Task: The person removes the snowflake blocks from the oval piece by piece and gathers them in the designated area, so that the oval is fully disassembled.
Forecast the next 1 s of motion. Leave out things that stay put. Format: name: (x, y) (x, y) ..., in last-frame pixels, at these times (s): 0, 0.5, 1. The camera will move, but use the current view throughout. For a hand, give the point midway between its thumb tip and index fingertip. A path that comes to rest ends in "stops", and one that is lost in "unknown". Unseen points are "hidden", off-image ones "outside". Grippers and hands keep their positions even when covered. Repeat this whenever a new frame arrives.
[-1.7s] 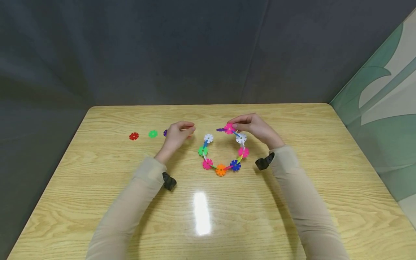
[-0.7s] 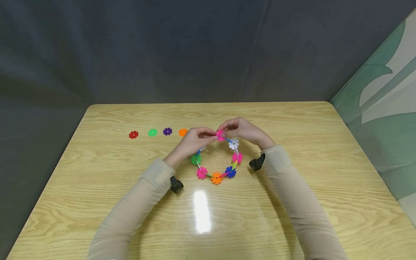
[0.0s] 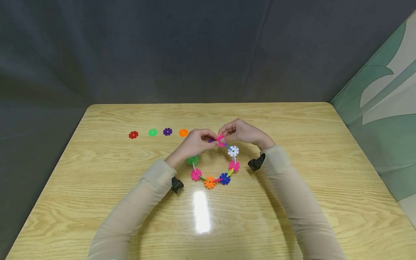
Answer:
multicolored chain of snowflake blocks: (210, 183) (219, 183) (220, 179)
purple snowflake block: (212, 141) (207, 137) (196, 132)
pink snowflake block: (220, 141) (228, 138) (229, 134)
light blue snowflake block: (228, 147) (234, 143) (235, 140)
white snowflake block: (233, 151) (239, 148) (240, 144)
white snowflake block: (235, 159) (241, 156) (241, 152)
left hand: (223, 142) (217, 138) (204, 133)
right hand: (224, 140) (230, 138) (232, 133)

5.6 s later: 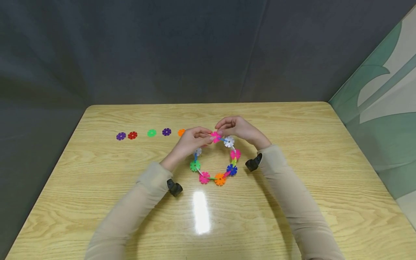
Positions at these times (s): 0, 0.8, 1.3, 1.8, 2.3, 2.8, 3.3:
multicolored chain of snowflake blocks: (220, 180) (220, 177) (223, 173) stops
pink snowflake block: (216, 137) (205, 135) (205, 137) (204, 136) (204, 136) (201, 136) (190, 133)
light blue snowflake block: (223, 140) (214, 137) (213, 137) (213, 136) (212, 135) (210, 136) (215, 133)
white snowflake block: (229, 142) (220, 137) (219, 136) (219, 135) (219, 135) (216, 136) (223, 133)
white snowflake block: (233, 149) (225, 143) (226, 141) (225, 140) (225, 140) (224, 141) (230, 140)
left hand: (217, 136) (210, 132) (212, 133) (211, 133) (210, 134) (207, 134) (196, 130)

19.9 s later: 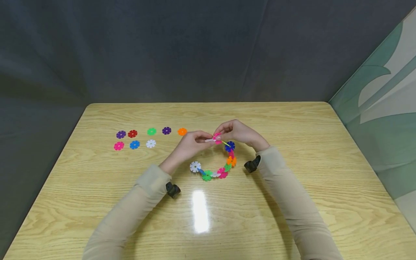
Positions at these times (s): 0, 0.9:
white snowflake block: (209, 140) (198, 138)
left hand: (219, 140) (208, 137)

